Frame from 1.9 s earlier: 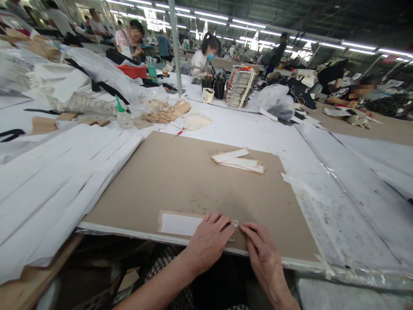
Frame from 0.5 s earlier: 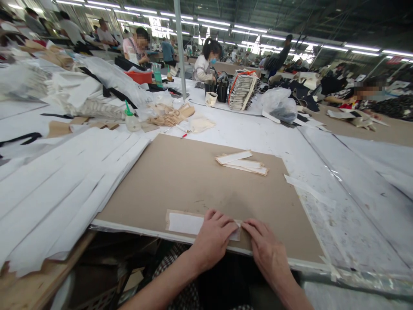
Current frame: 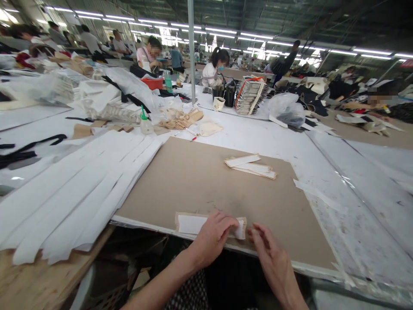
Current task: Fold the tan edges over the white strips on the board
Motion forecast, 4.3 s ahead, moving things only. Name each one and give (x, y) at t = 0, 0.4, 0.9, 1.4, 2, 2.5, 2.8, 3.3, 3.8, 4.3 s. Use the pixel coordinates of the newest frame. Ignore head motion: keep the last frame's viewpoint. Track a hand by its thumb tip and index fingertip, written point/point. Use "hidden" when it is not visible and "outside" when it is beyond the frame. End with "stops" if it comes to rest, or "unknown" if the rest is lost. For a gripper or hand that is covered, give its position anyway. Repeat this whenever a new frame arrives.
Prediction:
white strip with tan folded edges: (210, 226) (228, 239) (225, 238) (228, 239) (227, 238) (207, 226) (197, 221) (230, 241) (229, 236) (230, 234)
left hand: (231, 227)/(239, 230) (226, 226)/(234, 221) (192, 223)/(195, 218) (194, 218)/(194, 222) (187, 228)/(198, 213) (194, 222)/(197, 214) (188, 233)/(191, 215) (186, 234)/(190, 216) (187, 231)/(195, 217) (190, 231)/(194, 230)
right hand: (257, 233)/(254, 226) (259, 240)/(263, 226) (221, 253)/(212, 239) (208, 247)/(202, 236) (212, 239)/(205, 230) unknown

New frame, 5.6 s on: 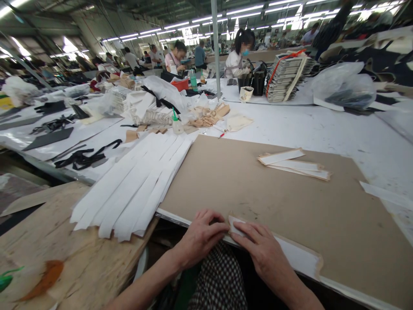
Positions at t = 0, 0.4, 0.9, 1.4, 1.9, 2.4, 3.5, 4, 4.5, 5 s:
left hand: (224, 234)/(231, 230) (224, 231)/(230, 229) (225, 231)/(232, 226) (225, 231)/(232, 226) (228, 218)/(231, 218) (228, 218)/(231, 218) (229, 221)/(232, 218) (226, 221)/(230, 220) (227, 226)/(231, 222) (220, 227)/(225, 215)
right hand: (247, 244)/(230, 234) (246, 242)/(231, 229) (245, 241)/(230, 229) (243, 234)/(231, 221) (242, 235)/(230, 221) (242, 235)/(230, 220) (242, 235)/(231, 220) (242, 235)/(230, 220) (242, 235)/(230, 220) (246, 230)/(243, 218)

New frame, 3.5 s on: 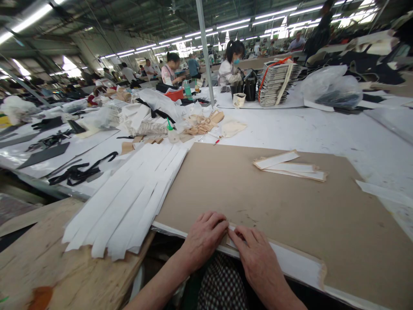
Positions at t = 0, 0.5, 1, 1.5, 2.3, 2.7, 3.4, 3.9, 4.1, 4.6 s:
white strip with tan folded edges: (275, 255) (275, 255) (275, 255) (273, 255) (265, 252) (267, 252) (262, 250) (264, 251) (264, 252) (261, 251)
left hand: (227, 231)/(230, 228) (224, 231)/(228, 230) (225, 237)/(229, 232) (218, 238)/(223, 225) (228, 230)/(230, 231) (228, 229)/(230, 230) (230, 242)/(229, 237) (239, 237)/(243, 235) (242, 243)/(243, 238) (247, 249)/(252, 237)
right hand: (242, 245)/(228, 230) (241, 246)/(228, 230) (241, 245)/(228, 230) (245, 240)/(241, 227) (241, 236)/(239, 236) (245, 233)/(239, 235) (250, 240)/(240, 234) (273, 246)/(261, 244) (274, 247)/(261, 244) (277, 255)/(262, 243)

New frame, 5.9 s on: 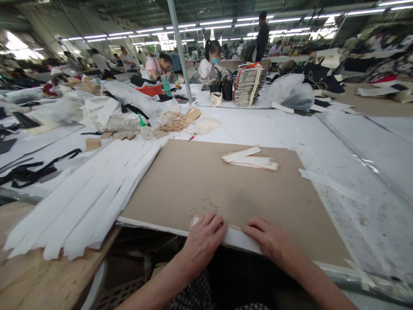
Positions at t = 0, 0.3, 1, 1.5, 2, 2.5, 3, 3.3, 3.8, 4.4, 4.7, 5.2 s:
white strip with tan folded edges: (235, 237) (232, 235) (234, 236) (232, 234) (228, 230) (228, 231) (228, 232) (229, 231) (234, 238) (230, 234) (231, 234) (224, 236)
left hand: (224, 236)/(229, 228) (232, 239)/(237, 232) (245, 232)/(251, 230) (247, 241)/(254, 236) (252, 236)/(255, 237) (263, 235)/(266, 238) (258, 244)/(269, 240) (255, 237)/(261, 235) (238, 242)/(234, 241) (235, 233)/(239, 234) (244, 242)/(245, 237) (193, 223)/(196, 223)
right hand: (253, 237)/(242, 232) (252, 240)/(242, 231) (256, 232)/(252, 227) (258, 234)/(256, 237) (274, 257)/(266, 240) (275, 256)/(267, 239) (275, 259)/(270, 235) (272, 256)/(270, 235) (269, 261)/(258, 238) (266, 245)/(261, 232) (261, 247)/(250, 232) (262, 249)/(251, 233)

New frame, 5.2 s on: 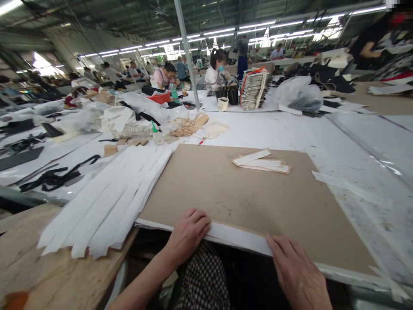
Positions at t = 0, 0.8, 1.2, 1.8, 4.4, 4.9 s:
white strip with tan folded edges: (240, 238) (241, 238) (241, 238) (241, 222) (255, 162) (255, 162)
left hand: (209, 225)/(212, 225) (203, 222)/(204, 225) (204, 217)/(204, 224) (206, 206)/(210, 211) unknown
right hand: (280, 252)/(267, 236) (276, 254)/(273, 238) (277, 246)/(275, 235) (285, 235)/(281, 240) outside unknown

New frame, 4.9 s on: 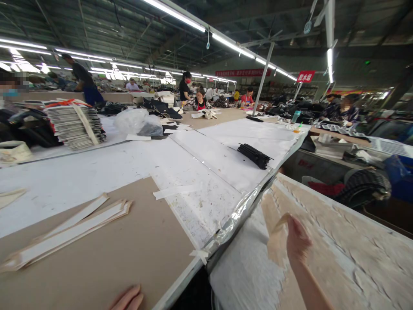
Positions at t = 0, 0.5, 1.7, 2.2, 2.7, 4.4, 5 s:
tan fabric strip: (277, 241) (242, 265) hidden hidden hidden outside outside
right hand: (291, 218)/(289, 216) (242, 255)/(259, 209) unknown

